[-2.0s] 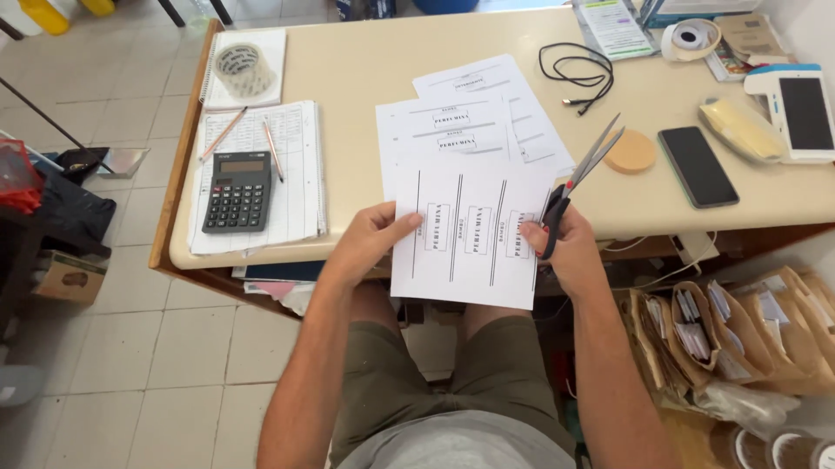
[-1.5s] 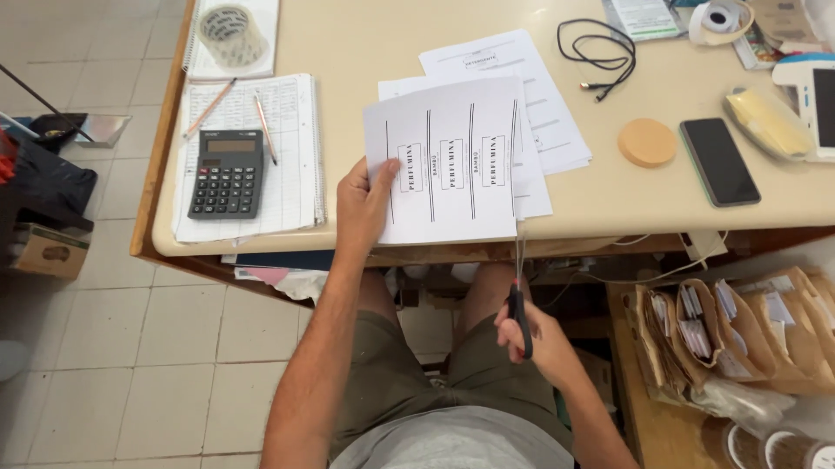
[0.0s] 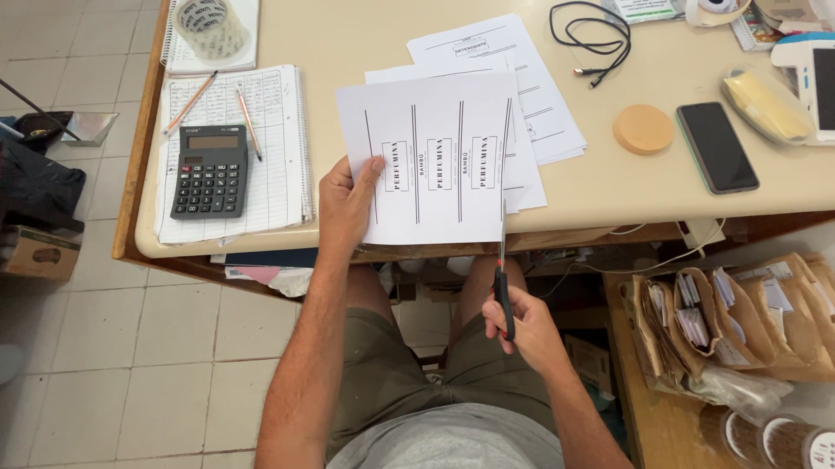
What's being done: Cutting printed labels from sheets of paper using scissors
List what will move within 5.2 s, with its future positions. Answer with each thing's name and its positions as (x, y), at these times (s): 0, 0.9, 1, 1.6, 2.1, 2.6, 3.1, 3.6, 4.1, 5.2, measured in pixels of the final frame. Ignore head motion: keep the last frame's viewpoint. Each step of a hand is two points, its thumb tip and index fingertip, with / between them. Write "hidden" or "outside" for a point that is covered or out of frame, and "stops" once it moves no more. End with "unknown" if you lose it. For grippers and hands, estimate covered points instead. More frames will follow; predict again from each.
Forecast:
black-handled scissors: (502, 267) (501, 249) (501, 248) (499, 244) (501, 244) (500, 243) (501, 241) (500, 235) (501, 234) (505, 213)
right hand: (483, 302)/(485, 311) (482, 290)/(486, 299) (482, 288)/(486, 296) (481, 282)/(486, 293) (480, 278)/(487, 289) (479, 273)/(487, 285) (479, 266)/(486, 280) (476, 262)/(484, 275) (478, 260)/(487, 276) (477, 245)/(492, 263)

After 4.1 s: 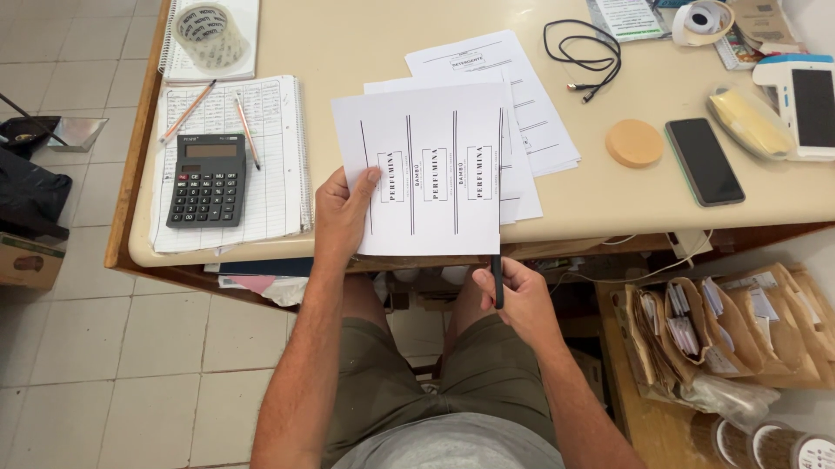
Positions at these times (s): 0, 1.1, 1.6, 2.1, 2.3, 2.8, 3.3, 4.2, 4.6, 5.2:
black-handled scissors: (497, 245) (501, 225) (502, 213) (504, 204) (504, 200) (504, 192) (503, 181) (556, 162) (472, 287) (464, 281)
sheet of printed PERFUMINA labels: (421, 171) (423, 174) (424, 175) (425, 175) (425, 174) (425, 173) (425, 172) (402, 152) (405, 143) (399, 139)
left hand: (373, 162)/(382, 175) (376, 163)/(383, 177) (376, 163)/(382, 175) (376, 163)/(382, 176) (376, 162)/(382, 176) (374, 162)/(382, 174) (376, 163)/(380, 177) (360, 157)/(367, 170) (363, 154)/(368, 157) (353, 147)/(361, 160)
right hand: (475, 271)/(483, 287) (474, 256)/(488, 274) (484, 255)/(491, 266) (486, 238)/(490, 247) (484, 233)/(487, 245) (482, 216)/(487, 232) (482, 204)/(485, 220) (519, 191)/(518, 210) (464, 329)/(474, 339) (453, 318)/(455, 324)

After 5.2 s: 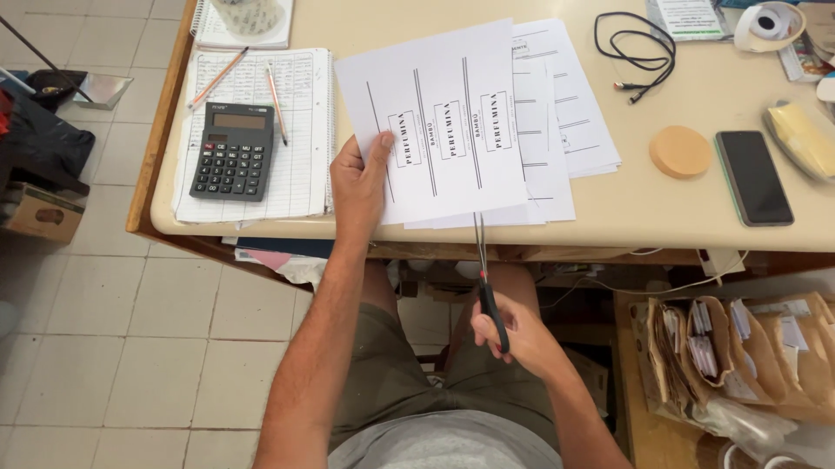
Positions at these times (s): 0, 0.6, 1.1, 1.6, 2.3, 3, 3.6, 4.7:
black-handled scissors: (484, 278) (484, 247) (483, 248) (484, 245) (482, 236) (482, 233) (482, 228) (485, 216)
sheet of printed PERFUMINA labels: (433, 125) (442, 135) (442, 136) (441, 135) (441, 135) (440, 135) (441, 137) (445, 142)
right hand: (470, 315)/(470, 320) (466, 280)/(467, 290) (465, 285)/(468, 294) (467, 283)/(473, 293) (463, 276)/(471, 286) (461, 270)/(471, 286) (461, 262)/(469, 278) (461, 250)/(469, 266)

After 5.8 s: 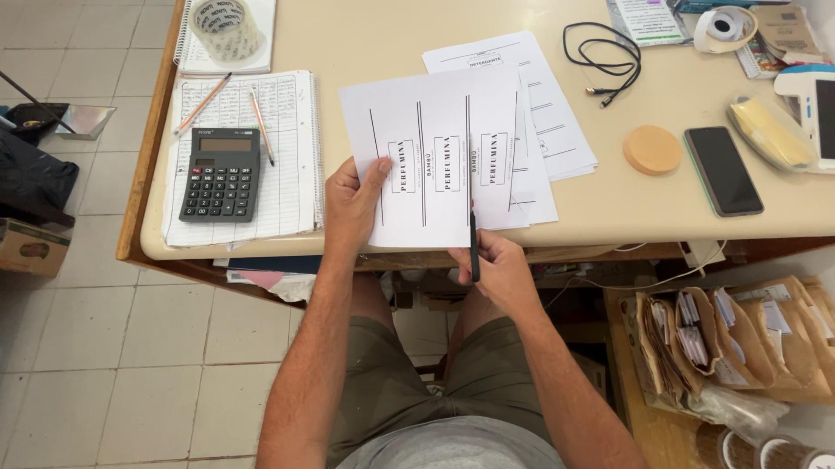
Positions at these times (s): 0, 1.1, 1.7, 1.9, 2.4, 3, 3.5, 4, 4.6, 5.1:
black-handled scissors: (472, 211) (472, 194) (474, 188) (474, 183) (474, 178) (473, 163) (480, 149) (493, 255) (473, 260) (474, 257)
sheet of printed PERFUMINA labels: (431, 159) (430, 160) (430, 160) (430, 161) (427, 163) (416, 164) (407, 160) (400, 152) (407, 155) (407, 155)
right hand: (448, 247)/(462, 262) (454, 233)/(463, 243) (454, 226)/(464, 238) (455, 224)/(465, 237) (455, 217)/(465, 234) (456, 208)/(465, 225) (463, 184)/(473, 207) (477, 291)/(480, 296) (460, 300)/(463, 310) (461, 296)/(463, 306)

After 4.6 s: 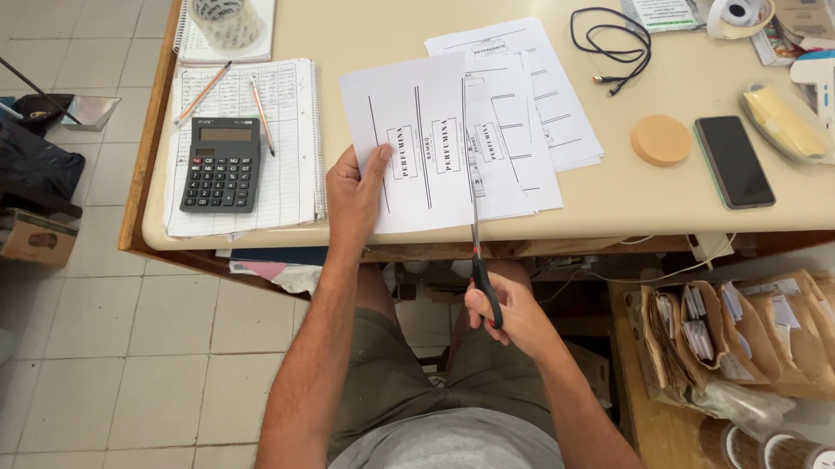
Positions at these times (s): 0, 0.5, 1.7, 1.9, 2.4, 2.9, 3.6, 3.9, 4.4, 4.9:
black-handled scissors: (476, 251) (477, 248) (475, 250) (475, 249) (475, 249) (474, 245) (471, 235) (472, 231) (473, 222) (474, 211)
right hand: (463, 292)/(466, 302) (464, 288)/(466, 299) (459, 289)/(463, 301) (459, 288)/(463, 300) (456, 288)/(463, 301) (456, 283)/(464, 296) (452, 270)/(461, 284) (450, 266)/(460, 281) (451, 256)/(460, 271) (451, 245)/(460, 259)

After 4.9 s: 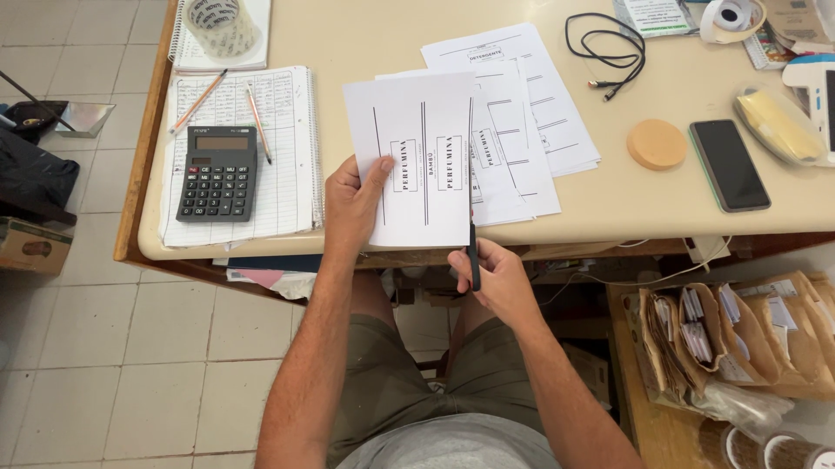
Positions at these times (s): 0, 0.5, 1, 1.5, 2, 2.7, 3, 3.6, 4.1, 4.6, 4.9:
black-handled scissors: (472, 219) (471, 213) (473, 204) (474, 194) (473, 185) (474, 173) (476, 164) (502, 152) (455, 291) (438, 257) (440, 255)
right hand: (449, 253)/(459, 267) (446, 247)/(461, 263) (446, 241)/(465, 257) (453, 236)/(465, 247) (452, 225)/(462, 237) (453, 213)/(462, 228) (453, 209)/(463, 222) (471, 185)/(476, 207) (449, 336)/(460, 348) (426, 298)/(432, 306) (426, 294)/(432, 303)

